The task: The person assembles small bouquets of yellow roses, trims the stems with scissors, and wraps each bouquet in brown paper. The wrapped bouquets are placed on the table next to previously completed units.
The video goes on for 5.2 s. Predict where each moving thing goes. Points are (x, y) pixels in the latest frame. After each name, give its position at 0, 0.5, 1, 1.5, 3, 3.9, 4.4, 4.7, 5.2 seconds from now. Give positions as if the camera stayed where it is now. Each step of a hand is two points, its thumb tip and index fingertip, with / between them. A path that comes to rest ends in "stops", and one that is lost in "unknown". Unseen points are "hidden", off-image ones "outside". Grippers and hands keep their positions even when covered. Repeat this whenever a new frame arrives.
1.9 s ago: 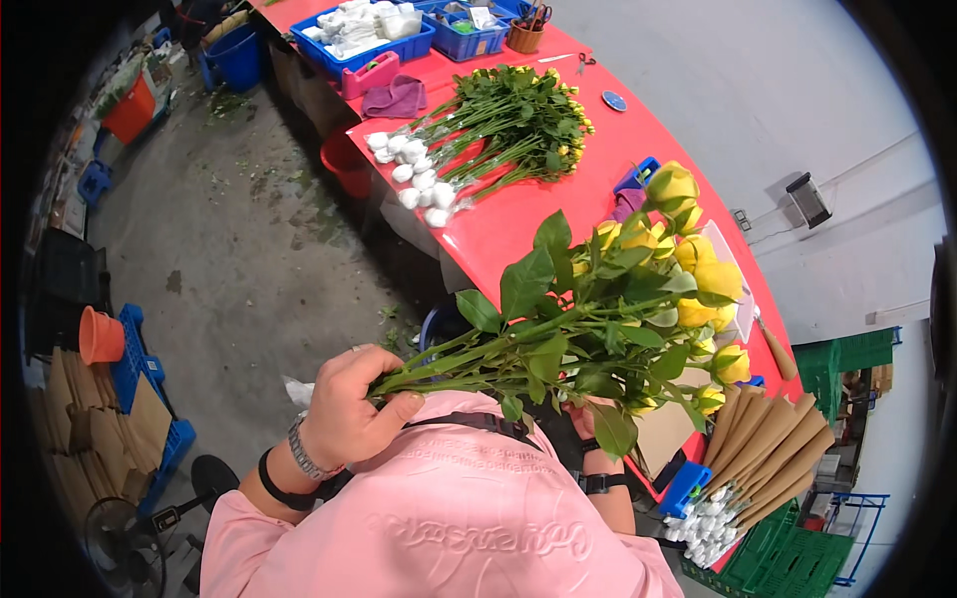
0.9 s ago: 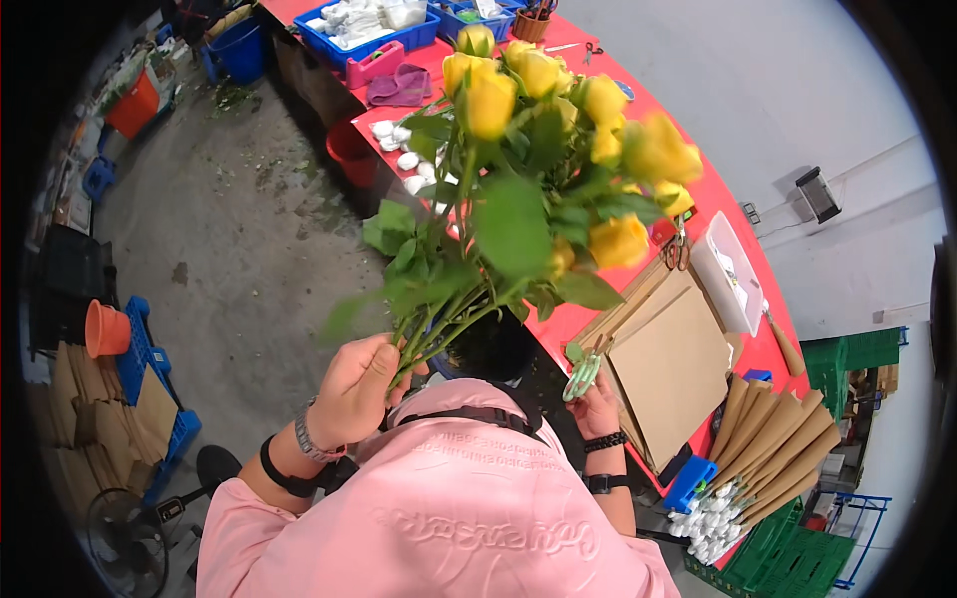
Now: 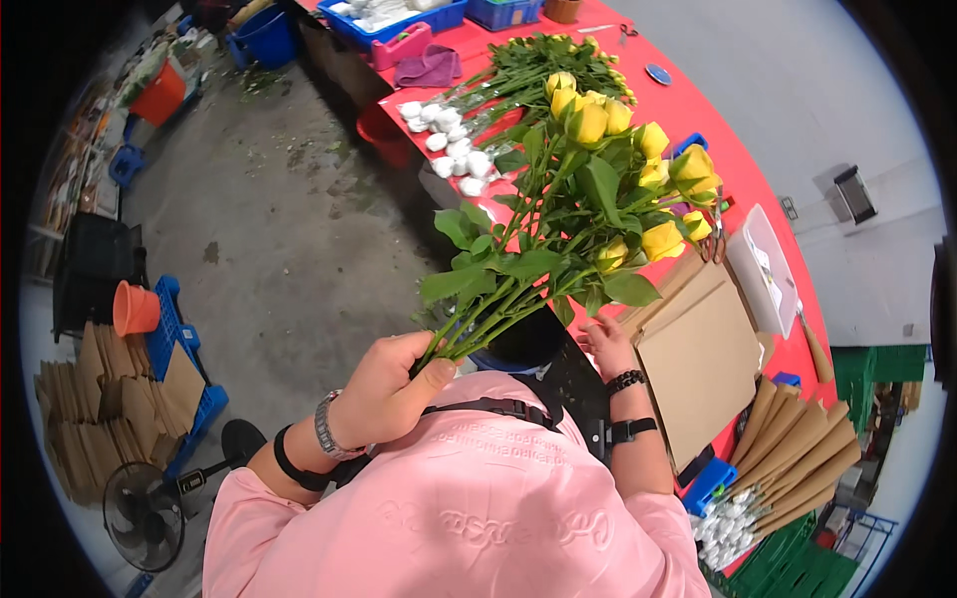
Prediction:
bunch of yellow roses: (561, 232) (728, 340) (726, 464) (759, 421) (692, 434) (657, 487) (664, 518) (667, 535) (673, 537)
light green scissors: (610, 326) (618, 304) (626, 283) stops
brown paper sheet: (697, 366) (697, 366) (697, 366) (711, 363) (704, 386) (670, 428) (681, 448) (674, 495) (689, 475)
left hand: (452, 361)/(457, 364) (609, 380)/(602, 376) (674, 413)/(687, 404) (644, 414)/(672, 407) (695, 365)/(697, 350) (651, 432)/(657, 417) (649, 483)/(660, 464) (657, 509)/(660, 486) (650, 513)/(667, 487)
right hand: (587, 322)/(588, 312) (607, 382)/(603, 345) (731, 478)/(750, 464) (738, 480)/(746, 469) (675, 400)/(698, 398) (640, 451)/(648, 443) (640, 497)/(647, 489) (652, 511)/(665, 507) (647, 521)/(659, 515)

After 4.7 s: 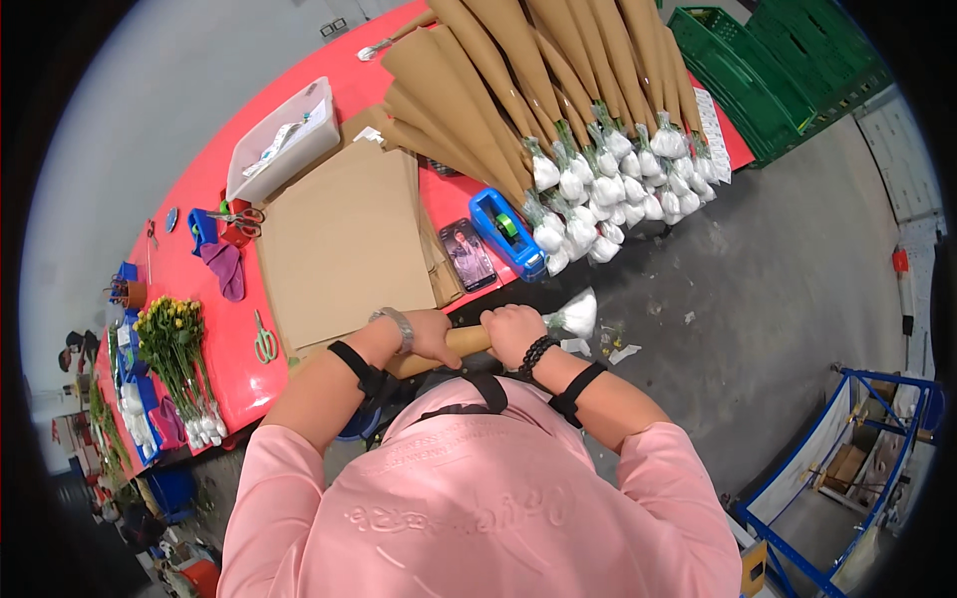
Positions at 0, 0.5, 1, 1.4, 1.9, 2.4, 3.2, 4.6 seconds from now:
bunch of yellow roses: (550, 323) (553, 316) (556, 309) (518, 317) (472, 325) (433, 308) (444, 250) (575, 227)
brown paper sheet: (426, 351) (391, 336) (423, 365) (376, 347) (364, 408) (398, 410) (403, 395) (489, 103)
left hand: (453, 367)/(438, 345) (465, 371)/(451, 330) (470, 373)/(448, 361) (478, 360)/(465, 337) (418, 393)/(399, 377) (411, 406)/(406, 392) (419, 363)/(426, 348) (398, 395)/(382, 372)
right hand: (489, 349)/(493, 327) (497, 363)/(502, 338) (497, 344)/(498, 325) (489, 368)/(485, 337) (521, 241)/(527, 230) (547, 271)/(553, 269) (417, 342)/(441, 335) (553, 225)/(562, 197)

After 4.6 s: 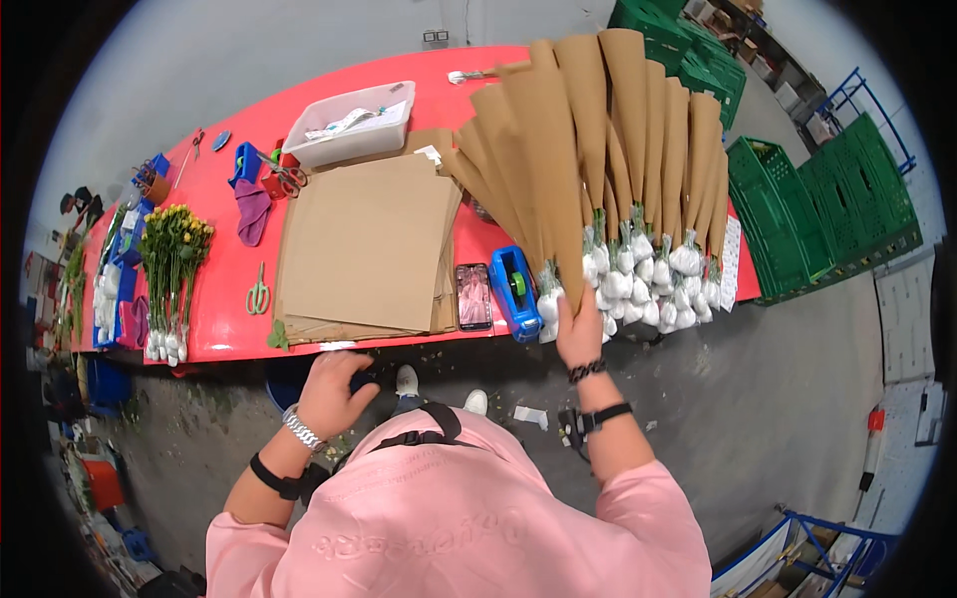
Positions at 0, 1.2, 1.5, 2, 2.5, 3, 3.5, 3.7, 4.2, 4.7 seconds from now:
brown paper sheet: (550, 172) (530, 159) stops
bunch of yellow roses: hidden (159, 276) (159, 276) (156, 265) (112, 279) (161, 324) (163, 371) (159, 371) stops
left hand: (370, 391)/(365, 364) (193, 344)/(192, 348) (165, 311)/(158, 311) (151, 300)/(146, 299) (140, 299)/(141, 295) (215, 383)/(231, 357) (228, 450)/(249, 400) (217, 449)/(236, 399) (209, 444)/(230, 397) (213, 451)/(237, 406)
right hand: (562, 298)/(579, 277) (545, 376)/(550, 373) (546, 497)/(558, 500) (516, 483)/(530, 487) (467, 413)/(476, 407) (272, 409)/(263, 363) (285, 448)/(285, 428) (271, 448)/(275, 430) (255, 445)/(262, 429) (258, 450)/(263, 434)

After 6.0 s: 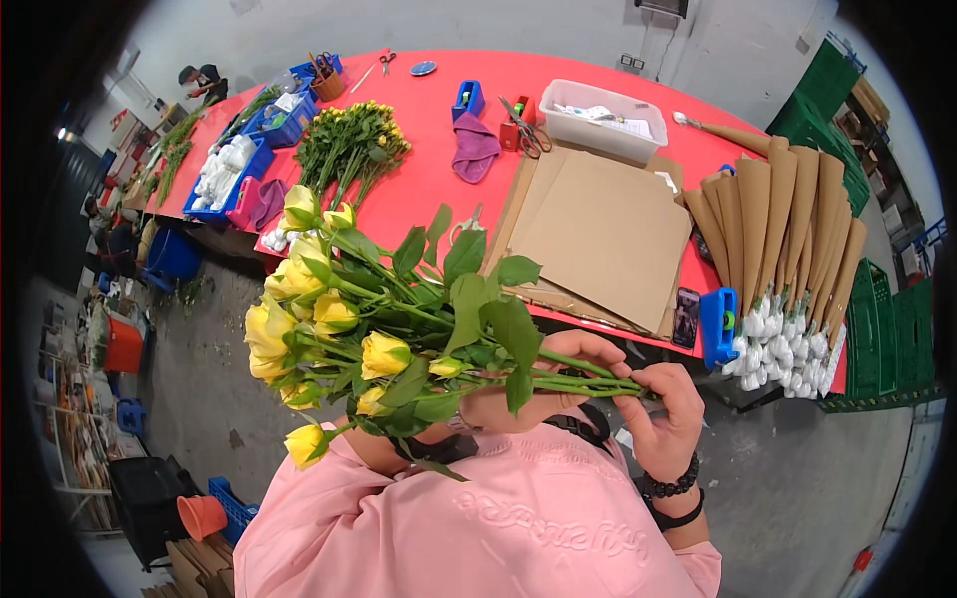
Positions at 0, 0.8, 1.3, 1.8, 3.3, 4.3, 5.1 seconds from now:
bunch of yellow roses: (426, 336) (423, 376) (424, 380) (439, 316) (523, 262) (528, 284) (637, 273)
left hand: (583, 397)/(616, 357) (595, 406)/(614, 386) (596, 405)/(612, 388) (577, 394)/(595, 360) (502, 341)/(508, 324) (524, 322)/(519, 324) (590, 398)/(577, 414)
right hand: (619, 399)/(637, 377) (623, 401)/(640, 386) (616, 398)/(631, 385) (603, 408)/(609, 387) (636, 407)/(650, 385) (645, 415)/(653, 395) (693, 419)/(677, 412)

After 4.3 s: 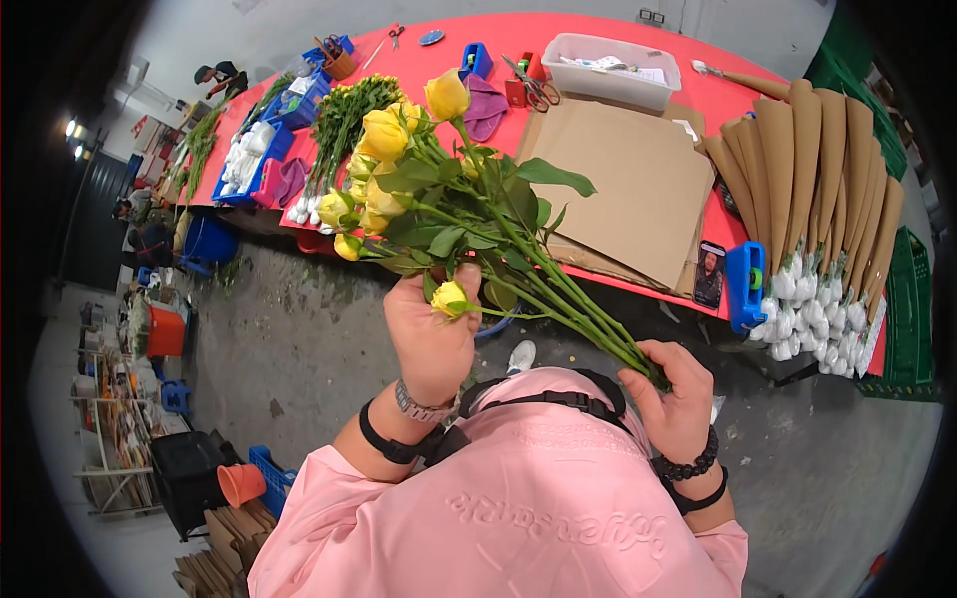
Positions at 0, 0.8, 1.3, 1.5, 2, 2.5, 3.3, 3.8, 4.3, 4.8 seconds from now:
bunch of yellow roses: (478, 224) (625, 213) (851, 206) (875, 199) (729, 133) (577, 198) (673, 260) (668, 280) (658, 302) (672, 336)
brown paper sheet: (621, 191) (621, 191) (621, 191) (622, 192) (620, 181) (620, 167) (614, 191) (597, 198) (575, 201) (583, 214)
left hand: (470, 262)/(467, 266) (572, 352)/(558, 370) (597, 273)/(591, 264) (597, 262)/(614, 233) (589, 251)/(589, 246) (570, 207)/(571, 200) (593, 163)/(583, 158) (581, 220)/(595, 198) (576, 241)/(589, 222) (580, 262)/(598, 244)
right hand: (630, 374)/(639, 351) (696, 385)/(680, 376) (804, 358)/(812, 334) (815, 326)/(821, 308) (746, 239)/(755, 228) (625, 242)/(624, 237) (609, 231)/(636, 210) (612, 248)/(625, 239) (609, 266)/(612, 266) (604, 287)/(617, 276)

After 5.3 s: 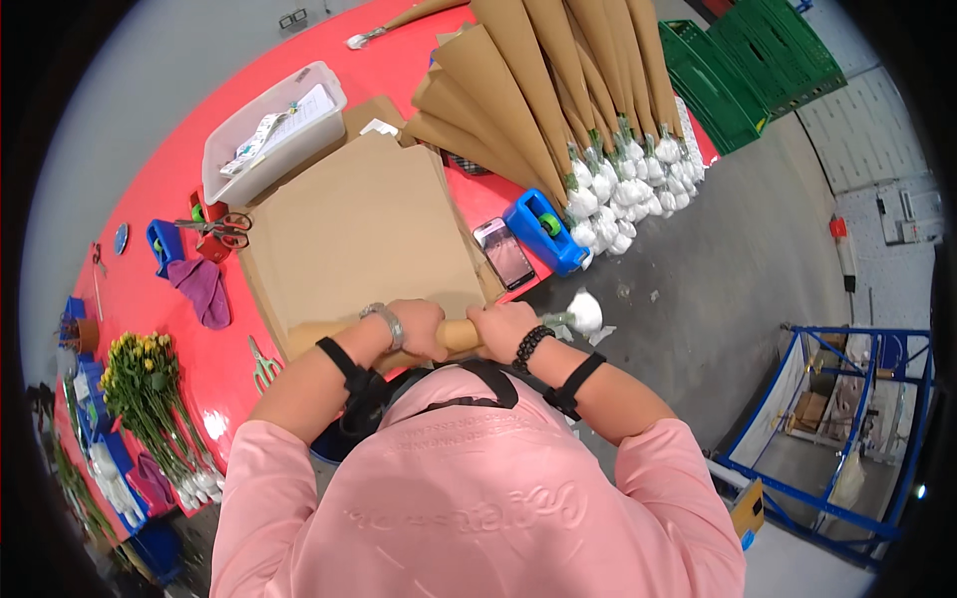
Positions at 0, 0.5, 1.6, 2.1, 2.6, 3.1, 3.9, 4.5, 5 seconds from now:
bunch of yellow roses: (553, 318) (613, 295) (607, 305) (523, 317) (514, 287) (571, 232) (634, 295) (463, 337) (627, 327)
brown paper sheet: (404, 341) (513, 360) (511, 414) (513, 421) (522, 419) (563, 374) (580, 408) (551, 316) (628, 352)
left hand: (445, 365)/(431, 338) (542, 364)/(517, 339) (550, 377)/(529, 365) (521, 409)/(491, 407) (522, 393)/(503, 397) (565, 351)/(526, 340) (586, 386)/(566, 370) (578, 411)/(565, 418) (536, 408)/(519, 401)
right hand: (482, 344)/(482, 325) (560, 338)/(560, 316) (562, 349)/(549, 327) (558, 239)/(559, 226) (583, 269)/(587, 267) (563, 336)/(567, 328) (602, 356)/(589, 340) (638, 321)/(642, 305) (629, 319)/(626, 310)

